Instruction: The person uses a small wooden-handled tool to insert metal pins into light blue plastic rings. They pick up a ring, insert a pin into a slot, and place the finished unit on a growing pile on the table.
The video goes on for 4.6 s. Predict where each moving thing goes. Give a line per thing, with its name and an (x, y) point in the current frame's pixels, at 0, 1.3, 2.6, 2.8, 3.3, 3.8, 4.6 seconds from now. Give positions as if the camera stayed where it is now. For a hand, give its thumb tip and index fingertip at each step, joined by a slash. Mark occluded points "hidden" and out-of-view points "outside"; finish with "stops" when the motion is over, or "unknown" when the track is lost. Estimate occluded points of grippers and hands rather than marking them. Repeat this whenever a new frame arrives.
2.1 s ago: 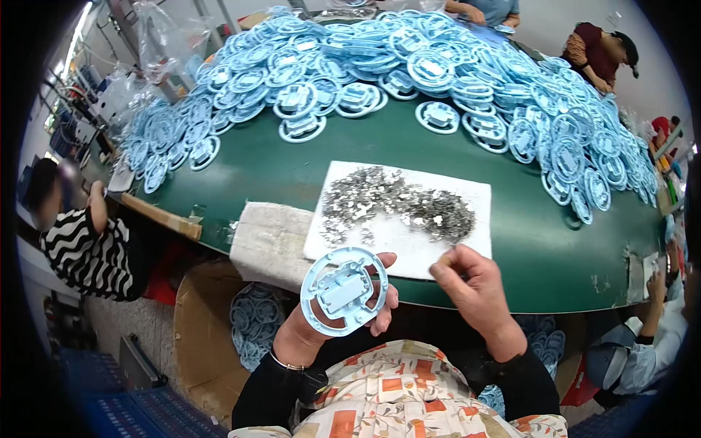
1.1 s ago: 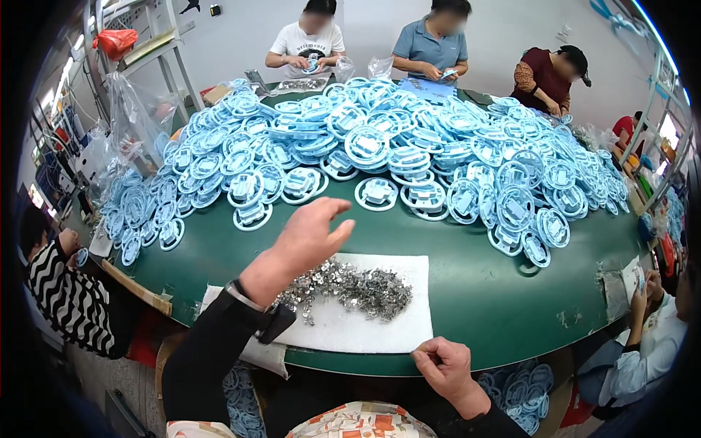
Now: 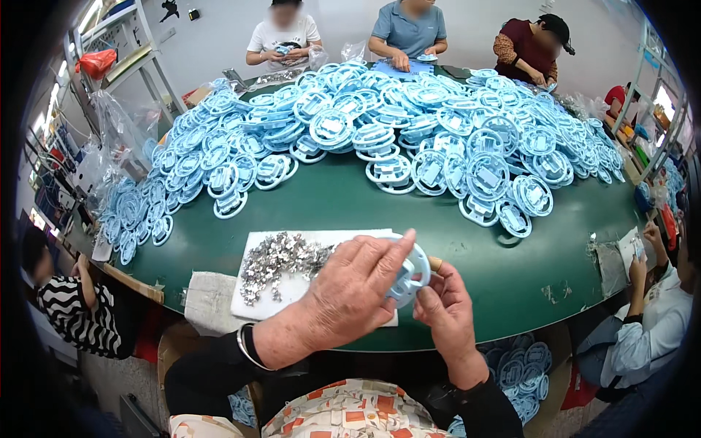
light blue plastic ring: (394, 270) (297, 350) (290, 357) (288, 354) (298, 348) (304, 340) (317, 324)
small thin metal-tipped tool: hidden (320, 295) (285, 316) (307, 289) (325, 294) (335, 295) (338, 311)
small metal pin: hidden hidden hidden hidden (308, 303) (320, 307) (326, 311)
left hand: (386, 298)/(411, 232) (291, 335)/(302, 338) (298, 355)/(296, 349) (284, 324)/(299, 334) (298, 304)/(309, 309) (308, 307)/(313, 305) (305, 301)/(315, 296)
right hand: (423, 287)/(422, 262) (325, 298)/(326, 292) (290, 320)/(289, 309) (293, 307)/(295, 298) (310, 306)/(309, 300) (325, 306)/(329, 310) (338, 315)/(335, 309)

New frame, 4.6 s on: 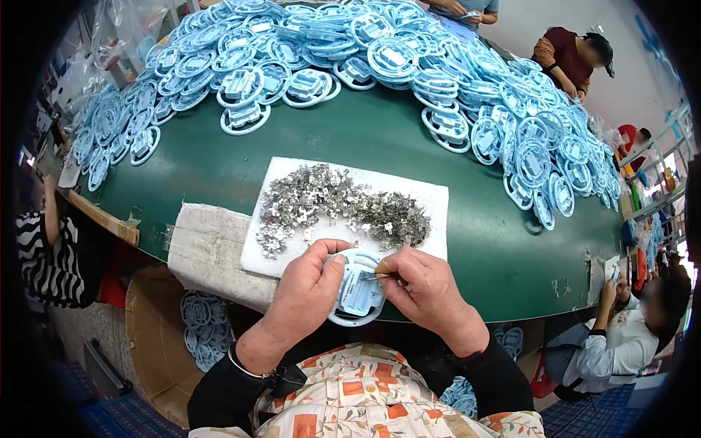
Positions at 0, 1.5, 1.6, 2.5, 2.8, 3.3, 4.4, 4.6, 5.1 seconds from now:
light blue plastic ring: (353, 288) (364, 291) (366, 292) (341, 284) (346, 283) (392, 296) (357, 317) (356, 316) (361, 302)
small thin metal-tipped tool: (388, 276) (399, 261) (401, 261) (375, 296) (369, 313) (432, 287) (368, 249) (373, 261) (412, 259)
small metal pin: hidden hidden hidden hidden hidden hidden (358, 248) (361, 261) (384, 263)
left hand: (340, 259)/(348, 253) (347, 258)/(357, 251) (348, 261)/(359, 252) (351, 281)/(376, 255) (349, 275)/(362, 247) (372, 296)/(369, 260) (354, 278)/(356, 278) (355, 269)/(358, 270) (357, 275)/(359, 265)
right hand: (385, 281)/(387, 274) (392, 276)/(388, 263) (393, 275)/(387, 263) (371, 305)/(361, 270) (364, 324)/(358, 288) (411, 313)/(410, 311) (369, 253)/(372, 246) (370, 269)/(374, 261) (393, 267)/(393, 265)

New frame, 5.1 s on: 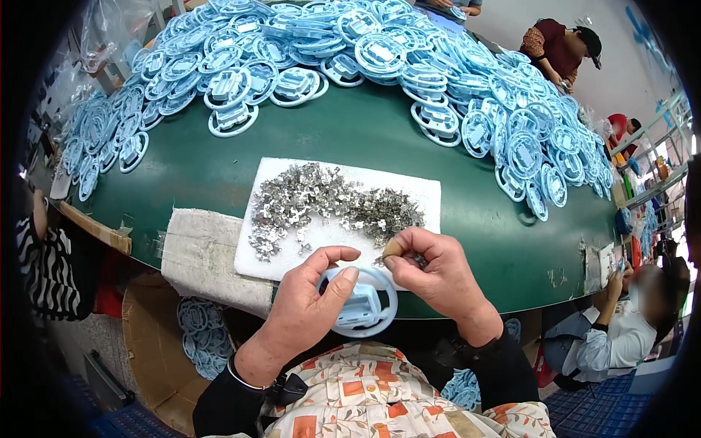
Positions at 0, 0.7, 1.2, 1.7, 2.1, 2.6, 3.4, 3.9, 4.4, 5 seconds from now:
light blue plastic ring: (358, 301) (358, 278) (359, 278) (361, 295) (369, 310) (318, 289) (328, 334) (320, 333) (318, 330) (331, 329)
small thin metal-tipped tool: (407, 255) (390, 268) (392, 262) (415, 262) (415, 259) (375, 280) (357, 257) (303, 237) (304, 231) (352, 259)
left hand: (353, 274)/(354, 263) (354, 272)/(343, 246) (355, 274)/(343, 246) (357, 289)/(349, 246) (356, 294)/(364, 261) (311, 269)/(349, 262) (309, 326)/(322, 292) (303, 321)/(317, 294) (302, 305)/(319, 293) (317, 269)/(338, 276)
right hand: (388, 264)/(389, 263) (389, 272)/(393, 265) (392, 270)/(394, 261) (387, 273)/(379, 265) (389, 269)/(375, 277) (358, 284)/(358, 268) (344, 269)/(348, 258) (309, 245)/(320, 239) (313, 243)/(323, 238) (333, 269)/(331, 260)

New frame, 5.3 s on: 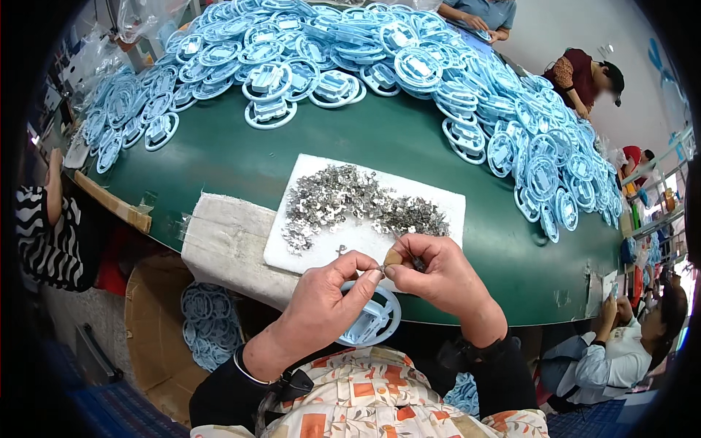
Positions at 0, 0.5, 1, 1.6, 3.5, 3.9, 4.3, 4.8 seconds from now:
light blue plastic ring: (365, 314) (372, 297) (372, 297) (371, 298) (374, 296) (395, 307) (364, 292) (345, 299)
small thin metal-tipped tool: (407, 255) (411, 289) (380, 290) hidden (412, 285) (426, 272) (418, 272) (420, 264)
small metal pin: (382, 268) (393, 285) hidden hidden hidden hidden hidden hidden
left hand: (371, 277)/(373, 274) (368, 265)/(371, 260) (368, 262)/(371, 257) (369, 261)/(371, 256) (367, 261)/(375, 257) (379, 285)/(395, 263) (369, 277)/(401, 265) (339, 280)/(389, 272)
right hand: (388, 271)/(390, 271) (401, 292)/(403, 287) (396, 289)/(392, 279) (404, 307)/(384, 278) (414, 295)/(413, 272) (425, 282)/(410, 276) (404, 289)/(405, 277) (409, 272)/(409, 277)

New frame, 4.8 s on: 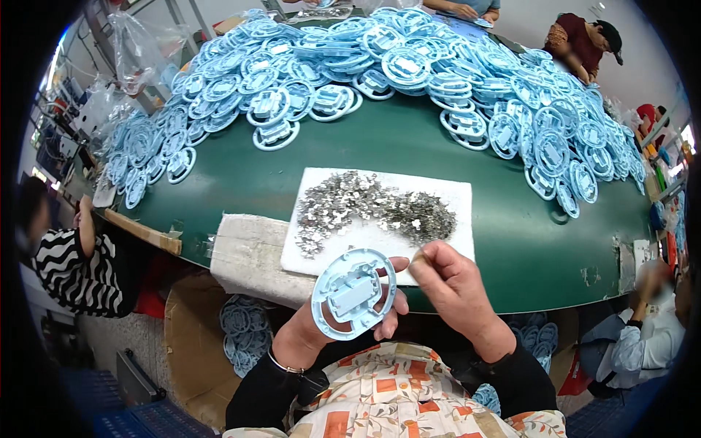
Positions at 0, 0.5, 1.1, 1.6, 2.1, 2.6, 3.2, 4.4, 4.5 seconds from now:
light blue plastic ring: (354, 293) (215, 341) hidden hidden hidden hidden hidden hidden hidden
light blue plastic ring: (268, 106) (268, 106) (262, 109) (298, 115) (428, 302) (366, 324) (354, 313) (382, 277) (381, 273)
small thin metal-tipped tool: (424, 255) (482, 260) (492, 262) (508, 258) (471, 271) (373, 253) (375, 235) (432, 235) (433, 235)
small metal pin: (349, 251) (349, 251) (349, 251) (349, 251) (349, 251) (349, 251) (364, 250) (414, 245) (415, 245)
left hand: (344, 275)/(397, 266) (201, 329)/(207, 321) (276, 112)/(246, 95) (303, 135)/(285, 77) (425, 322)/(435, 261) (356, 303)/(369, 294) (355, 270)/(357, 264) (375, 250)/(382, 235) (373, 250)/(380, 233)
right hand: (413, 264)/(415, 269) (482, 265)/(474, 267) (491, 268)/(483, 272) (496, 265)/(490, 264) (460, 287)/(448, 279) (376, 261)/(368, 249) (371, 251)/(373, 250) (421, 245)/(421, 249) (423, 246)/(422, 250)

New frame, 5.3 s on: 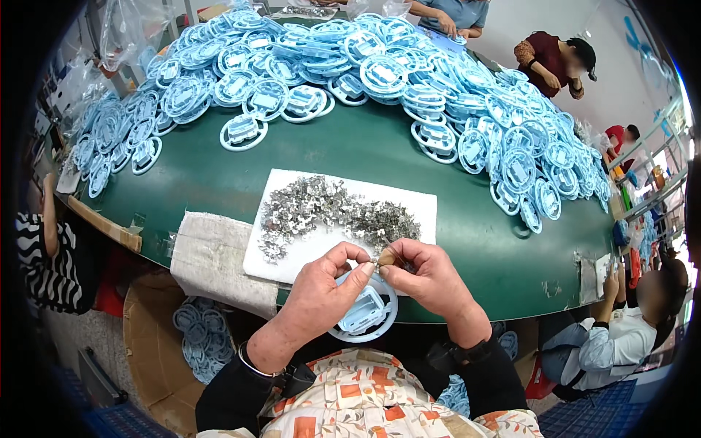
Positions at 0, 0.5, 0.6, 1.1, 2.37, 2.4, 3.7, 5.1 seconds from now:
light blue plastic ring: (360, 308) (352, 256) (359, 262) (373, 267) (361, 285) (361, 285) (377, 295) (347, 316)
small thin metal-tipped tool: (396, 256) (399, 271) (402, 269) (421, 260) (383, 259) (384, 260) (405, 266) (389, 357)
small metal pin: (376, 266) (377, 282) (382, 280) (404, 280) hidden hidden hidden hidden
left hand: (368, 269)/(365, 264) (334, 237)/(327, 219) (343, 244)/(332, 222) (365, 278)/(349, 243) (368, 269)/(360, 253) (368, 268)/(361, 254) (368, 274)/(378, 256) (338, 294)/(388, 284)
right hand: (382, 270)/(381, 268) (383, 288)/(379, 284) (386, 287)/(382, 283) (407, 289)/(403, 284) (389, 270)/(395, 263) (391, 269)/(396, 261) (403, 280)/(394, 274) (371, 375)/(379, 353)

